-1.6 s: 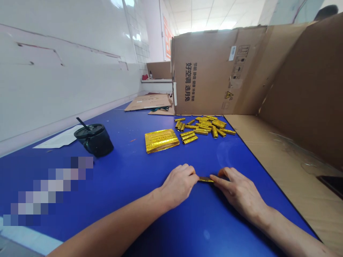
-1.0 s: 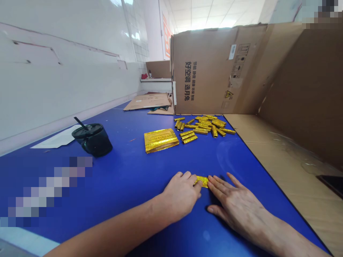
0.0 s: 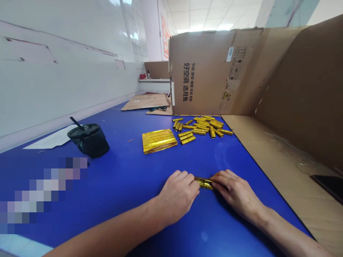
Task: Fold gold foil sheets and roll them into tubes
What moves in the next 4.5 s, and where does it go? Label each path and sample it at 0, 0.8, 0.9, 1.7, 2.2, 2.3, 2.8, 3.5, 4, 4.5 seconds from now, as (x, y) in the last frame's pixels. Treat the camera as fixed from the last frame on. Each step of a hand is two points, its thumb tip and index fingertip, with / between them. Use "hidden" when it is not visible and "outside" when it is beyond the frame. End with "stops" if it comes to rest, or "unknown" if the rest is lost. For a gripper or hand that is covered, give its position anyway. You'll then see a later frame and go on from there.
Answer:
left hand: (197, 189)/(196, 190) (194, 186)/(193, 188) (193, 186)/(192, 187) (192, 179)/(194, 183) (192, 179)/(192, 179) (191, 178)/(192, 179) (189, 177)/(191, 178) (189, 177)/(189, 179) (200, 193)/(199, 188) (211, 211)/(201, 187)
right hand: (215, 182)/(209, 184) (214, 185)/(212, 189) (214, 184)/(212, 189) (215, 184)/(211, 187) (214, 181)/(212, 185) (214, 181)/(212, 184) (211, 182)/(211, 185) (211, 186)/(209, 188) (210, 188)/(207, 189) (214, 191)/(213, 190)

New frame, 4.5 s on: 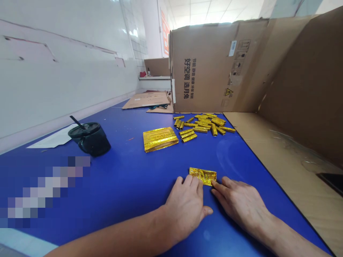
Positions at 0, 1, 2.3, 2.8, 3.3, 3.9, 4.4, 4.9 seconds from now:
gold foil sheet: (203, 177) (204, 179) (206, 178) (205, 179) (204, 183) (211, 197) (207, 190) (213, 208)
left hand: (213, 210)/(203, 186) (203, 202)/(199, 178) (196, 187)/(202, 173) (200, 184)/(203, 175) (199, 187)/(207, 181) (201, 192)/(208, 188) (200, 184)/(202, 183) (204, 193)/(208, 198)
right hand: (217, 190)/(215, 189) (205, 218)/(198, 202) (199, 253)/(191, 194) outside/(189, 203) (219, 180)/(212, 177) (216, 184)/(220, 187) (213, 180)/(216, 187) (208, 195)/(220, 208)

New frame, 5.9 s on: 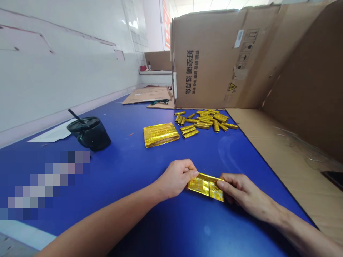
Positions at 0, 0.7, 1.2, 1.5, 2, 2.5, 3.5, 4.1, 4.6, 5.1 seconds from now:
gold foil sheet: (206, 186) (207, 197) (205, 186) (204, 184) (204, 183) (206, 179) stops
left hand: (197, 172)/(195, 177) (202, 183)/(201, 189) (198, 174)/(196, 178) (197, 174)/(196, 174) (193, 179)/(195, 182) (198, 191)/(202, 189) (201, 188)/(200, 184) (200, 184)/(198, 184) (198, 176)/(198, 180) (201, 184)/(197, 180)
right hand: (216, 181)/(227, 197) (215, 190)/(228, 202) (214, 181)/(219, 191) (215, 181)/(217, 181) (213, 191)/(214, 188) (210, 188)/(210, 172) (221, 184)/(215, 181) (216, 176)/(213, 181) (214, 173)/(213, 179) (213, 174)/(213, 179)

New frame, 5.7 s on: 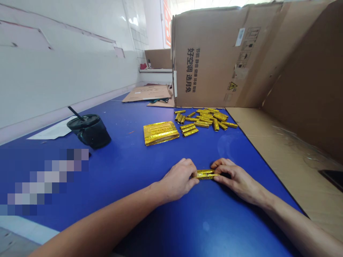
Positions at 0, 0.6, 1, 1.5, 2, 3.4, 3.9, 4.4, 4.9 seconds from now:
left hand: (198, 181)/(196, 180) (197, 176)/(195, 179) (196, 176)/(201, 176) (194, 177)/(203, 178) (193, 181)/(200, 181) (215, 222)/(213, 187) (217, 225)/(210, 189) (216, 221)/(209, 190) (215, 217)/(208, 189)
right hand: (214, 175)/(213, 179) (214, 172)/(215, 177) (214, 173)/(210, 174) (217, 180)/(210, 173) (218, 180)/(210, 175) (213, 179)/(212, 166) (218, 169)/(214, 165) (213, 187)/(203, 177) (214, 190)/(208, 168)

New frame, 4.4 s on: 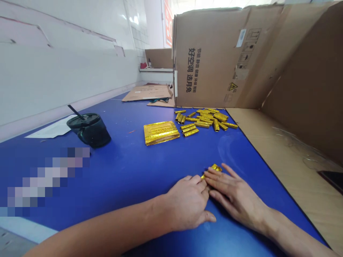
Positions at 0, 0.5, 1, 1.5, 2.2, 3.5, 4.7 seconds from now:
left hand: (217, 221)/(209, 190) (216, 217)/(209, 189) (216, 217)/(212, 183) (212, 219)/(202, 191) (201, 184)/(198, 186) (201, 191)/(203, 183) (202, 195)/(204, 182)
right hand: (214, 187)/(204, 177) (214, 190)/(209, 168) (216, 198)/(210, 172) (217, 197)/(210, 172) (218, 195)/(210, 172) (214, 208)/(208, 173) (209, 219)/(204, 177)

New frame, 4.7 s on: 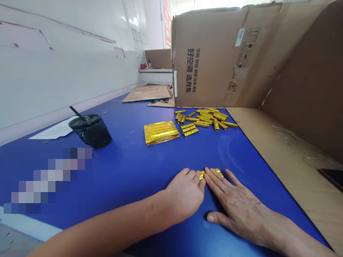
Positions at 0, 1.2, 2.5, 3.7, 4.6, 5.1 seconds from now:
gold foil sheet: (208, 175) (207, 175) (206, 177) (207, 175) (204, 184) (207, 185)
left hand: (202, 193)/(204, 181) (201, 181)/(199, 183) (201, 177)/(200, 173) (197, 164)/(198, 168) (213, 186)/(208, 187) (207, 174)/(198, 180)
right hand: (209, 217)/(203, 176) (215, 176)/(209, 178) (214, 175)/(213, 178) (216, 180)/(226, 193) (209, 194)/(226, 206) (210, 193)/(229, 205)

